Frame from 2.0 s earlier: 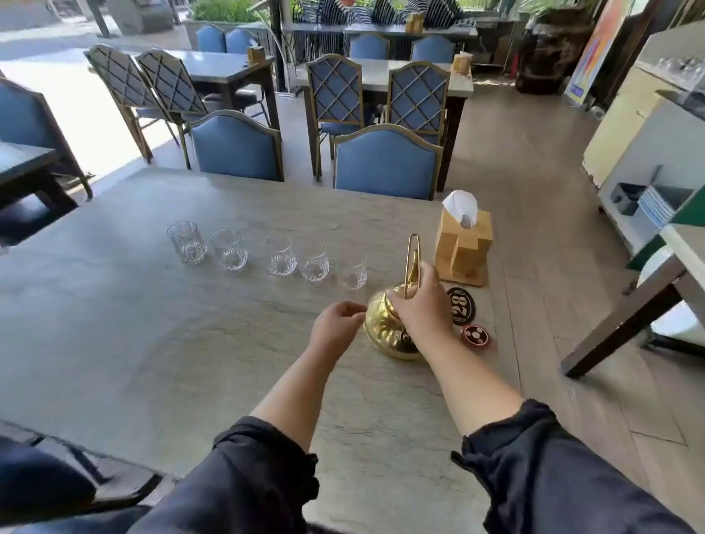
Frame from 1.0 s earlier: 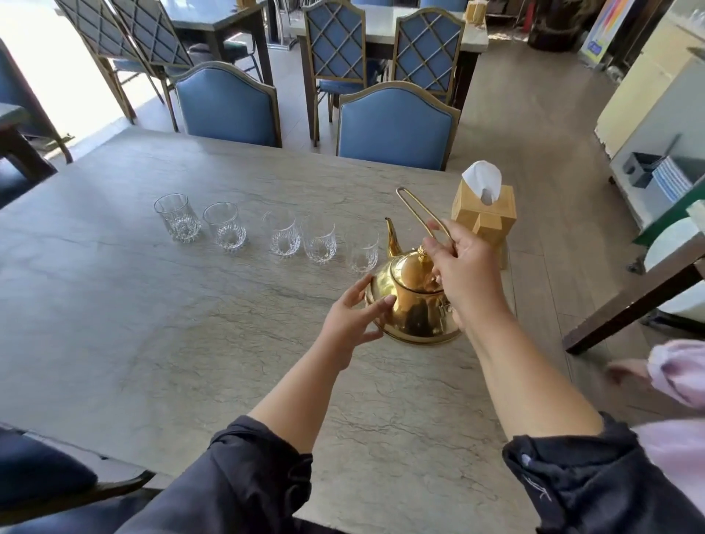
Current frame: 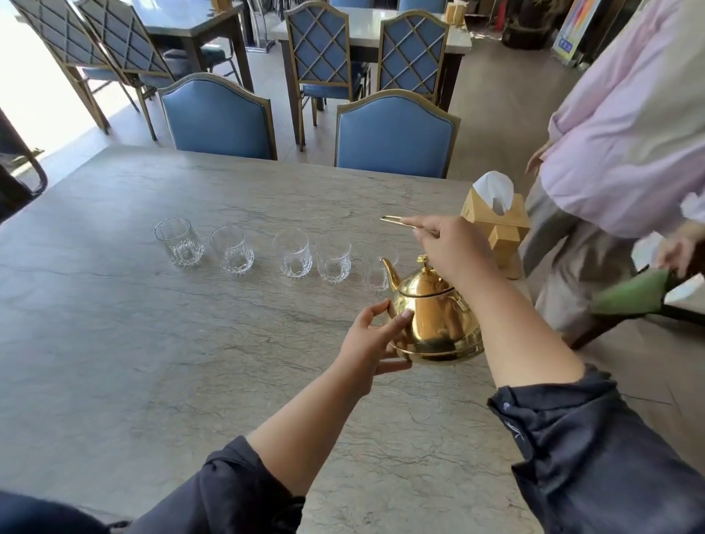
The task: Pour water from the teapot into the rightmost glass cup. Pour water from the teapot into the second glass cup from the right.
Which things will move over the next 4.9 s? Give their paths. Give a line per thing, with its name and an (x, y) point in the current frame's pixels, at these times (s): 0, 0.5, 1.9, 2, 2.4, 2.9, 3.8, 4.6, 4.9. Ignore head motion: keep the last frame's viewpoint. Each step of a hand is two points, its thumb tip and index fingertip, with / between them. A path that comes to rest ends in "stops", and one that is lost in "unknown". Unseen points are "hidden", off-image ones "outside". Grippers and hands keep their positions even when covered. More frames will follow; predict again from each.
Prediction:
golden teapot: (433, 315) (430, 311) (432, 308) (432, 308) (434, 311) (424, 322) (360, 295) stops
left hand: (413, 316)/(396, 307) (411, 311)/(397, 303) (405, 303)/(397, 297) (405, 303)/(397, 297) (407, 307)/(400, 302) (401, 319)/(391, 303) (328, 288)/(332, 286) stops
right hand: (419, 225)/(406, 215) (415, 218)/(401, 211) (409, 207)/(395, 207) (409, 208)/(396, 206) (410, 212)/(397, 210) (417, 230)/(405, 220) (338, 196)/(330, 191) stops

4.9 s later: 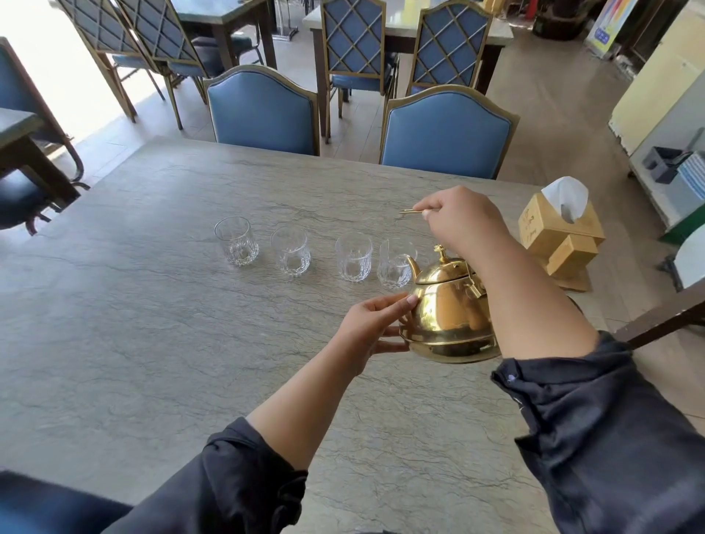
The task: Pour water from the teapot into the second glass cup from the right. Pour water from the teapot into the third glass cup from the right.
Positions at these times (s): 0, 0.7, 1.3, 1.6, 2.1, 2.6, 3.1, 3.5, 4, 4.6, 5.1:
golden teapot: (451, 310) (451, 311) (450, 318) (442, 325) (406, 304) (393, 294) (390, 297) (390, 300) (392, 298) (392, 297) (389, 309)
left hand: (415, 301)/(414, 301) (416, 303)/(415, 305) (414, 307)/(411, 301) (410, 314)/(399, 299) (373, 298)/(372, 292) (359, 286)/(364, 294) (354, 288)/(359, 300) (353, 292)/(359, 302) (355, 291)/(362, 302) (355, 290)/(362, 302) (357, 300)/(359, 297)
right hand: (430, 205)/(414, 202) (431, 207)/(415, 203) (437, 215)/(424, 207) (440, 232)/(432, 215) (398, 205)/(388, 192) (373, 195)/(359, 191) (365, 197)/(351, 195) (366, 201)/(349, 198) (375, 200)/(351, 196) (377, 197)/(354, 193) (378, 211)/(367, 204)

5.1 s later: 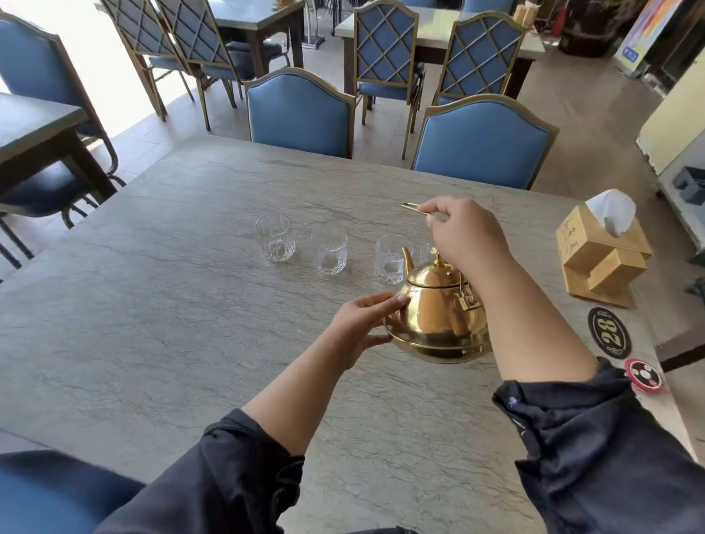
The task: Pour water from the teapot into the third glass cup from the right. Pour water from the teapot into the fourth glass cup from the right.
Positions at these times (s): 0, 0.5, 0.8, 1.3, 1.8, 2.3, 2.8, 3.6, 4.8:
golden teapot: (438, 312) (410, 298) (380, 286) (371, 280) (371, 279) (373, 279) (372, 280) (368, 294) (300, 253)
left hand: (406, 300)/(403, 298) (372, 288)/(364, 284) (343, 278)/(345, 281) (334, 274)/(340, 283) (335, 274)/(342, 287) (337, 274)/(344, 288) (337, 275)/(343, 291) (335, 286)/(335, 282) (259, 249)/(269, 262)
right hand: (434, 212)/(422, 204) (399, 195)/(388, 184) (355, 185)/(341, 182) (342, 185)/(322, 185) (350, 184)/(328, 193) (347, 180)/(330, 193) (349, 181)/(333, 193) (348, 198)/(339, 189) (265, 161)/(251, 167)

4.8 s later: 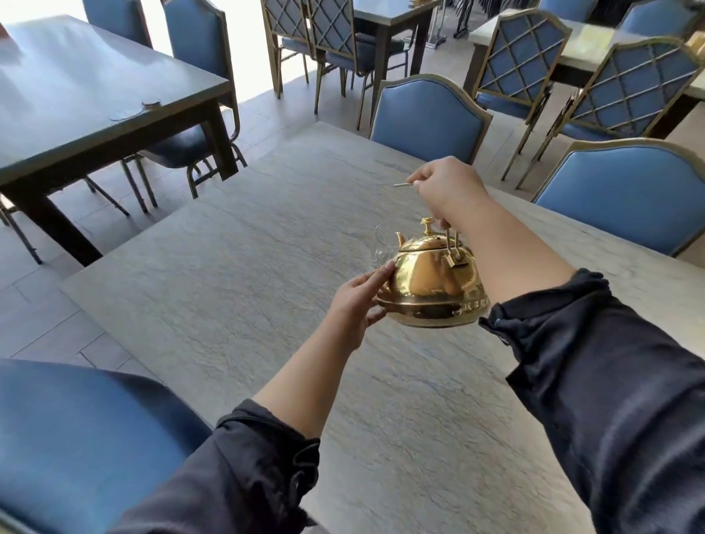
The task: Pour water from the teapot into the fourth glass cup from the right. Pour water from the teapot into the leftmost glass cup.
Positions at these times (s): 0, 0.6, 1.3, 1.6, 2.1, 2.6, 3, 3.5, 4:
golden teapot: (432, 281) (432, 279) (437, 275) (438, 276) (438, 274) (435, 283) (425, 309) (522, 406) outside
left hand: (394, 266)/(395, 278) (380, 283)/(389, 276) (387, 280)/(394, 277) (389, 282)/(397, 277) (390, 282)/(397, 279) (385, 283)/(393, 280) (377, 290)/(385, 280) (462, 371)/(448, 352) (676, 506)/(631, 457)
right hand: (426, 181)/(407, 183) (424, 182)/(408, 190) (428, 175)/(421, 179) (426, 175)/(422, 179) (424, 171)/(421, 178) (428, 181)/(413, 181) (444, 218)/(455, 197) (576, 332)/(584, 348) outside

